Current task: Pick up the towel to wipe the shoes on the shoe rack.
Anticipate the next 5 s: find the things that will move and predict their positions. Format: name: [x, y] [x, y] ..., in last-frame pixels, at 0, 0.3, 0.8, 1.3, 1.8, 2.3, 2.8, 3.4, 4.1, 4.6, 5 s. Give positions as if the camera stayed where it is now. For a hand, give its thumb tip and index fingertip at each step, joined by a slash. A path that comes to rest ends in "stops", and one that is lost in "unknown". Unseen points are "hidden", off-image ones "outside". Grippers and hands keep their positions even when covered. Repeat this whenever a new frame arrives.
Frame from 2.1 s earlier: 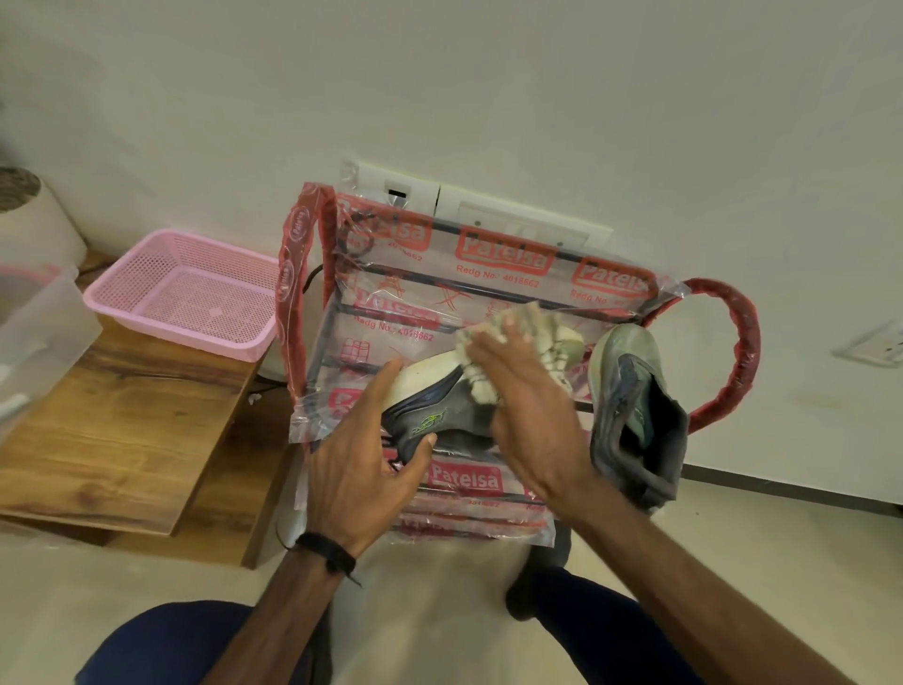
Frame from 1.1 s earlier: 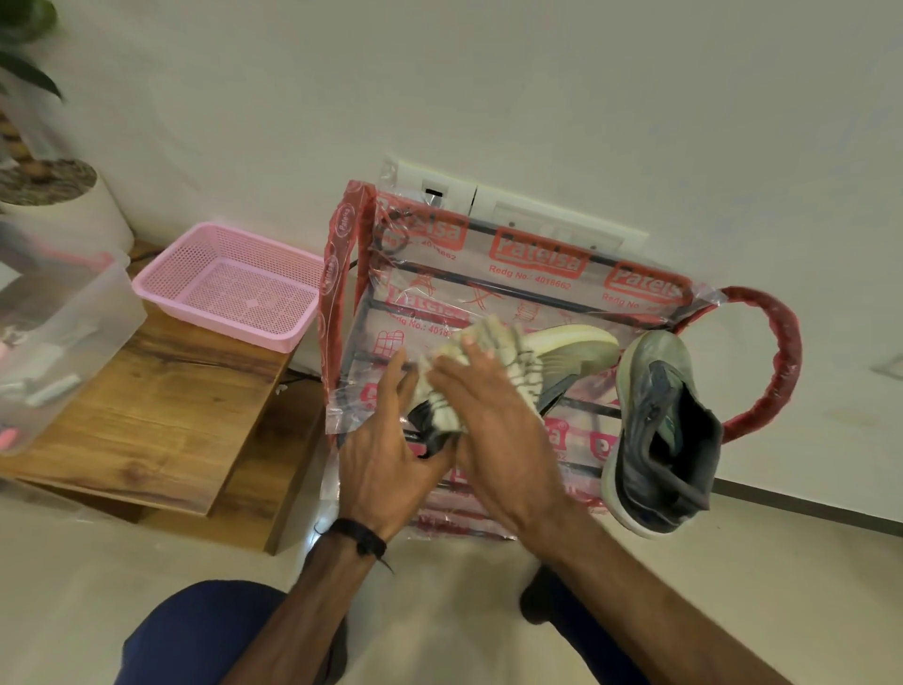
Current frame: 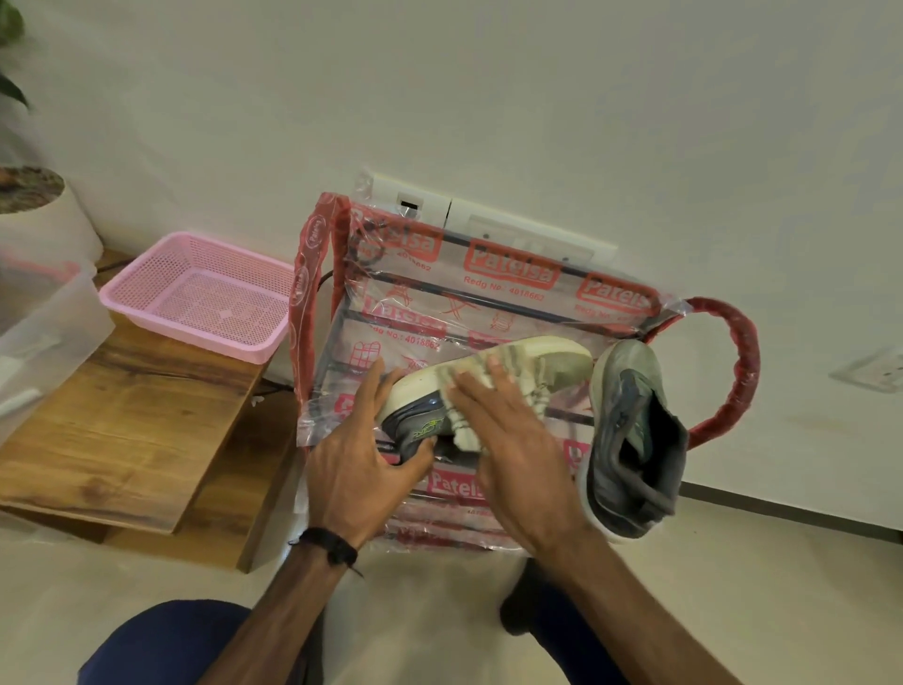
cream checked towel: [497, 395] [563, 341] [543, 366] [527, 378] [533, 366] [535, 328] [524, 336] [537, 327] [557, 332] [522, 337] [496, 349]
grey-green sneaker: [483, 395] [483, 390] [481, 391] [479, 381] [480, 378] [471, 372] stops
left hand: [434, 444]/[375, 358] [444, 437]/[384, 361] [438, 432]/[396, 372] [430, 427]/[391, 370] [431, 427]/[391, 374] [424, 417]/[390, 372] stops
right hand: [503, 444]/[462, 376] [564, 388]/[550, 325] [552, 425]/[532, 350] [540, 439]/[521, 362] [538, 429]/[523, 352] [553, 376]/[545, 307] [531, 362]/[526, 317] [539, 352]/[533, 311] [548, 346]/[552, 311] [520, 361]/[519, 322] [503, 368]/[497, 332]

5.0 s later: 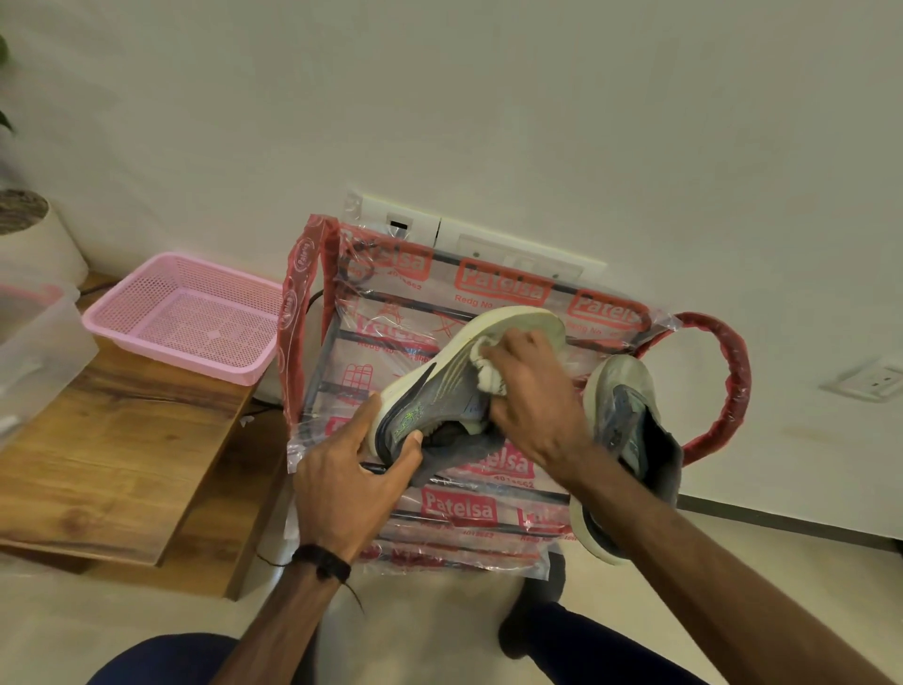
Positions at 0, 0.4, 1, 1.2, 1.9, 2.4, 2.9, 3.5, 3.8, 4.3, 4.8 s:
cream checked towel: [490, 367] [503, 387] [449, 429] [476, 424] [482, 421] [460, 440] [439, 441] [505, 448] [451, 480] [470, 485] [462, 459]
grey-green sneaker: [463, 388] [471, 396] [475, 400] [473, 399] [479, 409] [481, 405] [481, 406] [472, 422] [483, 411] [484, 404] [483, 397]
left hand: [414, 436]/[377, 393] [424, 443]/[385, 395] [424, 449]/[390, 395] [423, 444]/[380, 385] [429, 464]/[402, 394] [433, 466]/[404, 393] [429, 458]/[409, 388] [423, 470]/[407, 394] [422, 462]/[401, 392] [421, 466]/[396, 391] [424, 466]/[394, 392]
right hand: [497, 387]/[490, 350] [520, 410]/[505, 364] [471, 451]/[446, 408] [497, 432]/[475, 385] [490, 457]/[461, 412] [479, 453]/[449, 416] [450, 455]/[424, 427] [482, 428]/[446, 396] [472, 516]/[436, 484] [482, 466]/[443, 425] [475, 438]/[447, 397]

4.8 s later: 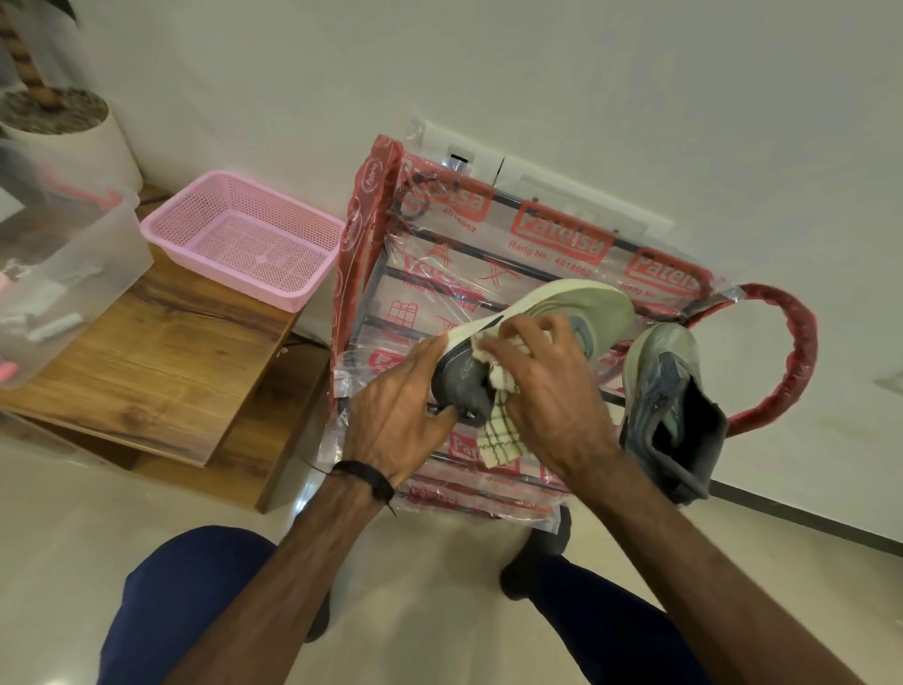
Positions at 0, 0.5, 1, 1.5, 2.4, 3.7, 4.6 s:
cream checked towel: [501, 403] [521, 389] [487, 404] [513, 418] [518, 408] [564, 361] [525, 366]
right hand: [516, 384]/[493, 341] [532, 383]/[509, 339] [488, 416]/[468, 379] [519, 391]/[496, 355] [529, 379]/[497, 343] [582, 368]/[549, 335] [534, 378]/[518, 345]

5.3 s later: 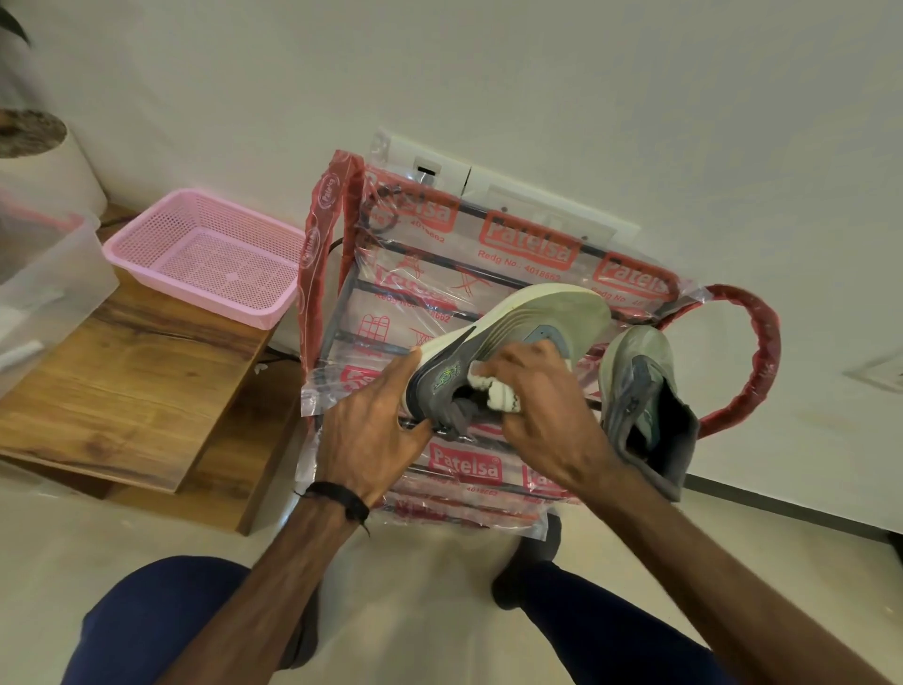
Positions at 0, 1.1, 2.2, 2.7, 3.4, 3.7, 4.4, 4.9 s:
cream checked towel: [498, 393] [506, 364] [507, 377] [491, 390] [481, 402] [480, 388] [512, 394] [561, 374]
left hand: [441, 420]/[412, 349] [445, 421]/[414, 351] [448, 427]/[427, 354] [450, 426]/[423, 355] [421, 425]/[421, 355] [454, 416]/[421, 351] [451, 415]/[417, 347] [447, 422]/[417, 349]
right hand: [511, 402]/[479, 370] [513, 384]/[502, 341] [519, 402]/[503, 355] [500, 414]/[482, 367] [455, 436]/[431, 404] [481, 418]/[468, 366] [519, 381]/[501, 349] [576, 347]/[565, 318]

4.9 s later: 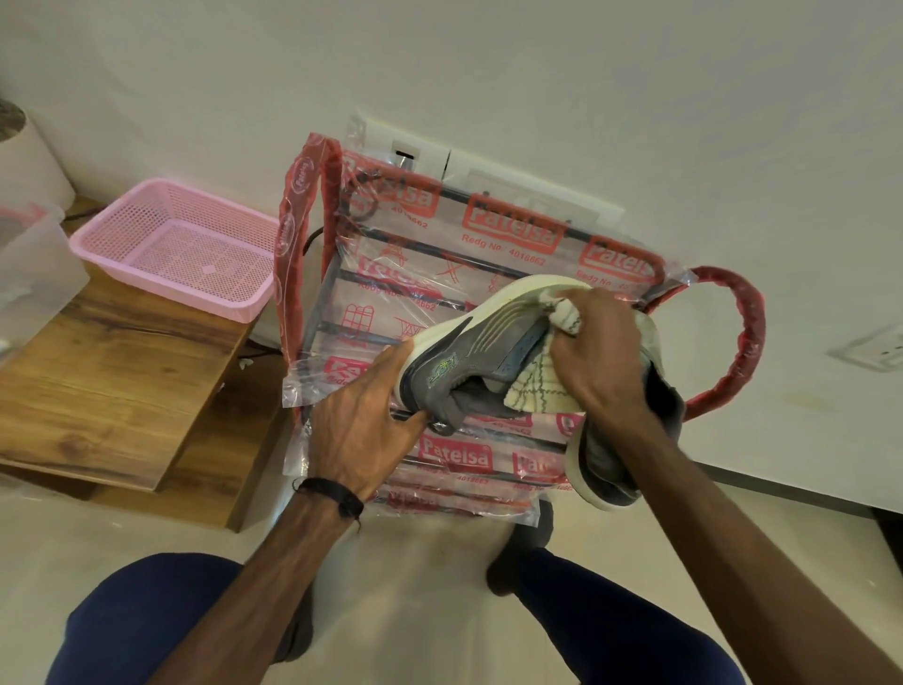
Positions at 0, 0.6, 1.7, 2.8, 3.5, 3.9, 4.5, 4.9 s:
cream checked towel: [547, 360] [518, 395] [536, 394] [549, 359] [451, 394] [454, 385] [438, 386] [442, 381]
grey-green sneaker: [491, 349] [493, 341] [496, 342] [469, 340] [404, 340] [396, 344] [371, 346] [373, 333]
left hand: [433, 411]/[400, 338] [438, 405]/[400, 337] [450, 417]/[406, 341] [480, 380]/[430, 333] [422, 400]/[354, 389] [431, 444]/[344, 367] [408, 439]/[320, 377] [403, 431]/[317, 357]
right hand: [562, 332]/[550, 304] [483, 380]/[467, 357] [532, 340]/[525, 325] [557, 292]/[556, 277] [454, 333]/[445, 321] [457, 332]/[448, 316] [432, 333]/[423, 323] [447, 337]/[447, 313]

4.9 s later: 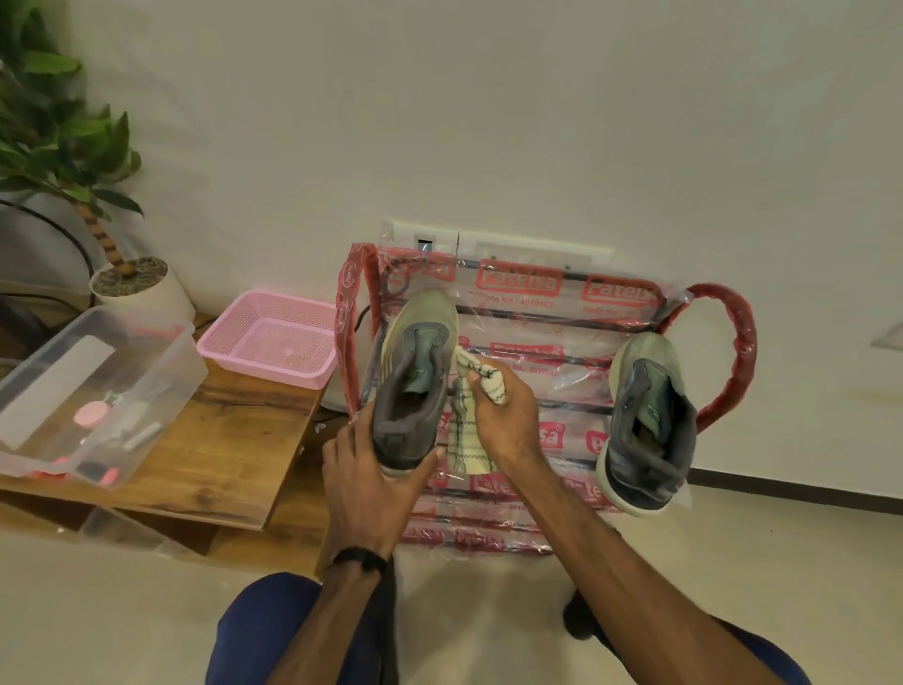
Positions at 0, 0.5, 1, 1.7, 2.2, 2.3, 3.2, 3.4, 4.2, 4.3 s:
cream checked towel: [473, 412] [470, 417] [680, 406] [728, 488] [708, 422] [689, 412] [616, 382] [627, 404] [582, 404] [608, 386]
grey-green sneaker: [648, 421] [648, 421] [648, 421] [670, 414] [588, 410] [581, 409] [565, 418] [568, 424] [544, 415] [546, 415]
left hand: [445, 457]/[373, 405] [440, 464]/[380, 398] [579, 469]/[535, 401] [700, 467]/[672, 468] [596, 426]/[581, 410] [571, 432]/[571, 414] [573, 494]/[551, 412] [574, 505]/[564, 422] [527, 476]/[511, 398] [527, 478]/[513, 401]
right hand: [471, 376]/[470, 357] [473, 381]/[469, 362] [722, 363]/[711, 343] [742, 449]/[733, 430] [731, 378]/[714, 371] [717, 367]/[703, 359] [598, 422]/[596, 375] [609, 434]/[609, 387] [583, 455]/[555, 402] [608, 435]/[587, 385]

